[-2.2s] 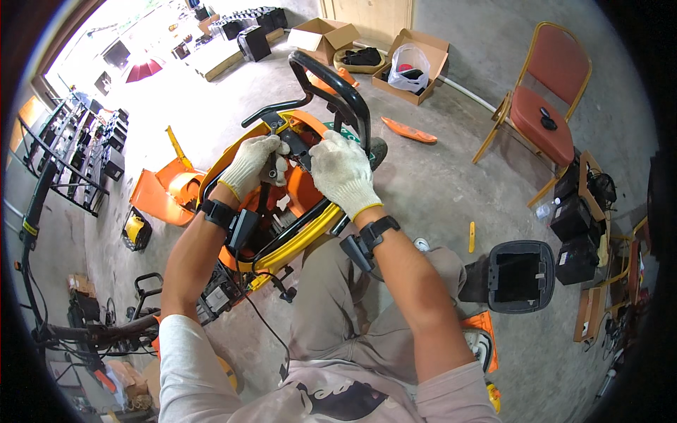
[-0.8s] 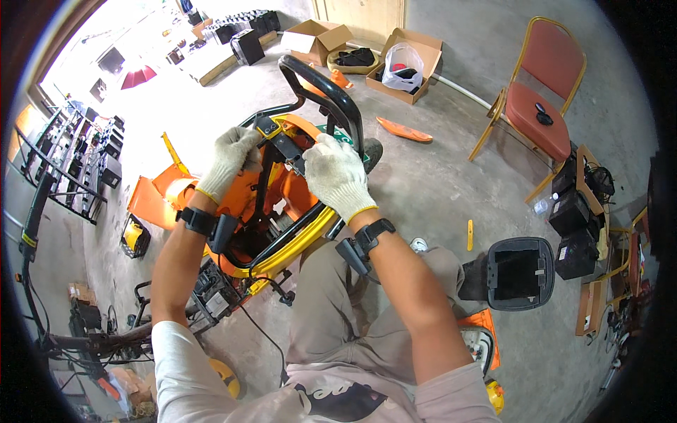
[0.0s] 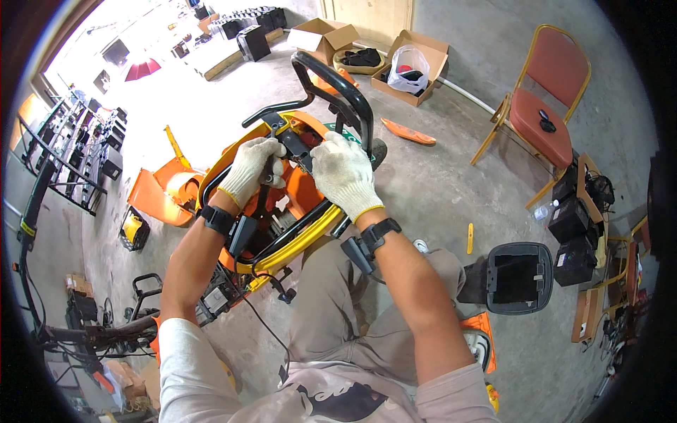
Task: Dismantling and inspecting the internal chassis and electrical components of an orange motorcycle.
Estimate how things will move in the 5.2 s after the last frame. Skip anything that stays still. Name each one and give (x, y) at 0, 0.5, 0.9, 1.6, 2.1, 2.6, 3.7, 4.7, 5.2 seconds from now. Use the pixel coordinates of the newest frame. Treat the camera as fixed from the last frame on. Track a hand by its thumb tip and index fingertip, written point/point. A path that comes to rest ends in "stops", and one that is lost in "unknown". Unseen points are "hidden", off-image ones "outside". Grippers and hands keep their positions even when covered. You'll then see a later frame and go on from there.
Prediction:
small metal wrench: (270, 166) (271, 164) (265, 134) (243, 99) (272, 157) (269, 150) (271, 135) (266, 152) (267, 154)
left hand: (277, 144)/(280, 151) (276, 139)/(281, 152) (262, 138)/(257, 149) (245, 114)/(245, 122) (276, 135)/(281, 146) (268, 133)/(272, 151) (265, 133)/(269, 151) (265, 142)/(272, 158) (264, 139)/(273, 156)

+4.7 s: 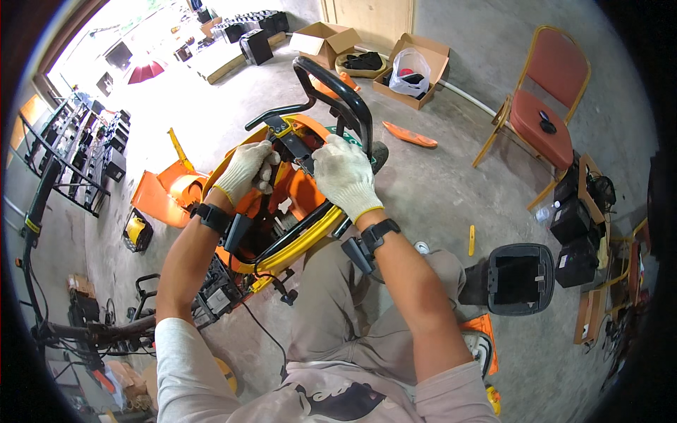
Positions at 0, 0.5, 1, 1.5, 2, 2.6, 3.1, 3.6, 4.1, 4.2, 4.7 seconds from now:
small metal wrench: (269, 154) (270, 157) (271, 157) (279, 143) (271, 143) (262, 127) (261, 125) (275, 163) (272, 137) (267, 131) (250, 113)
left hand: (268, 144)/(275, 160) (267, 142)/(276, 158) (269, 140)/(279, 157) (275, 145)/(281, 163) (269, 141)/(275, 160) (258, 133)/(251, 139) (267, 131)/(265, 141) (280, 141)/(284, 153) (272, 138)/(267, 153) (266, 135)/(259, 149) (249, 124)/(250, 134)

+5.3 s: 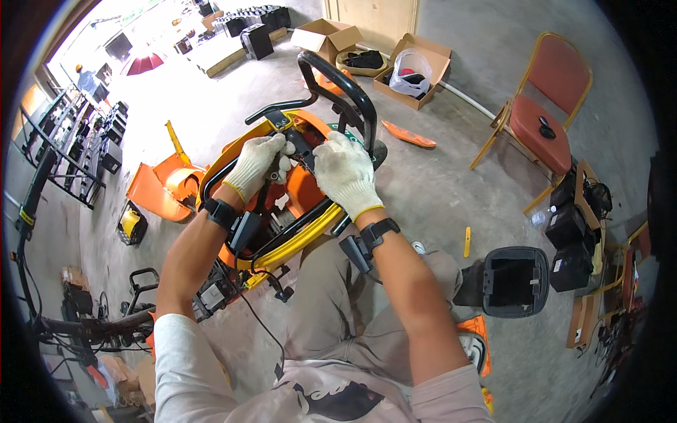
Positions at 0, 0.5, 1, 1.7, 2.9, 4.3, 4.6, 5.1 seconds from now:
small metal wrench: (276, 164) (289, 162) (286, 160) (273, 135) (275, 161) (251, 106) (266, 165) (283, 184)
left hand: (281, 136)/(289, 150) (285, 135)/(293, 152) (282, 131)/(293, 147) (278, 131)/(273, 153) (284, 140)/(286, 148) (250, 118)/(252, 126) (274, 177)/(274, 190) (285, 187)/(285, 197)
right hand: (321, 158)/(321, 156) (322, 157)/(323, 155) (323, 158)/(323, 153) (322, 158)/(322, 156) (323, 157)/(322, 155) (323, 155)/(322, 153) (322, 159)/(322, 156) (290, 207)/(288, 180)

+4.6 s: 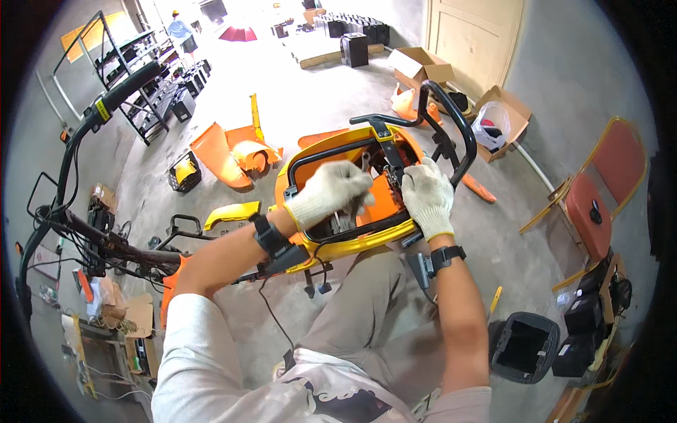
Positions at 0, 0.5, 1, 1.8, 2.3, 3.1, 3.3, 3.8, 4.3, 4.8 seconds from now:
small metal wrench: (365, 164) (374, 186) (388, 156) (385, 135) (390, 137) (397, 139) (394, 140) (398, 141) (398, 143) (405, 133)
left hand: (369, 177)/(364, 188) (375, 189)/(370, 198) (354, 216)/(347, 217) (352, 214)/(342, 224) (350, 218)/(339, 228) stops
right hand: (409, 177)/(410, 175) (374, 208)/(380, 184) (394, 173)/(398, 159) (386, 154)/(392, 139) (349, 137)/(344, 139) (405, 143)/(402, 156) (403, 147)/(397, 157) (404, 147)/(403, 161) (406, 148)/(400, 158) (407, 144)/(401, 155)

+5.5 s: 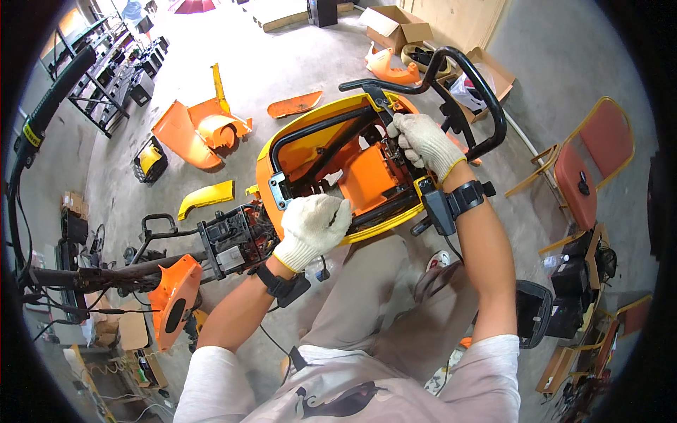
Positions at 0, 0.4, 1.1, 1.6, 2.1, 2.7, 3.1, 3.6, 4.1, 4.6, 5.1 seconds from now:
small metal wrench: (389, 113) (391, 112) (369, 109) (389, 105) (384, 111) (375, 112) (366, 119) (387, 101) (385, 101) (386, 107) (390, 104)
left hand: (349, 205)/(335, 219) (348, 206)/(335, 219) (344, 211)/(338, 204) (345, 201)/(333, 210) (347, 202)/(336, 211) stops
right hand: (396, 118)/(391, 137) (399, 116)/(396, 132) (356, 107)/(343, 111) (394, 128)/(392, 127) (387, 120)/(387, 136) (370, 117)/(358, 120) (375, 129)/(371, 137) (391, 110)/(393, 121) (394, 116)/(391, 121) (390, 113)/(389, 134) (397, 115)/(398, 127)

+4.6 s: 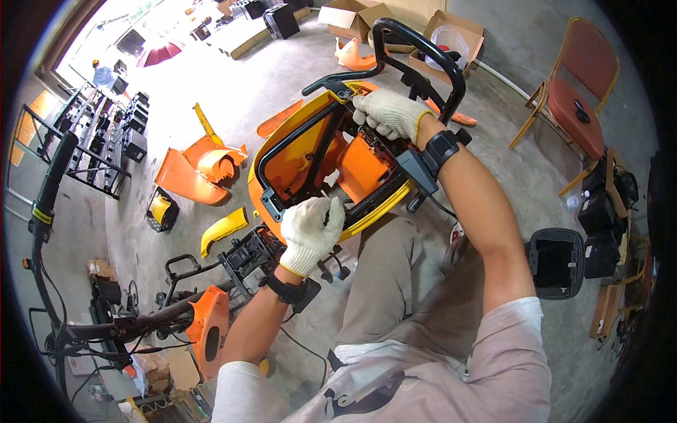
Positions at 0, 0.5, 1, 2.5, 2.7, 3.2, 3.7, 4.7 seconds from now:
right hand: (356, 101)/(362, 122) (364, 101)/(369, 112) (365, 100)/(371, 120) (348, 109)/(337, 120) (348, 112)/(340, 124) (363, 113)/(365, 116) (354, 102)/(365, 121) (358, 108)/(351, 125)

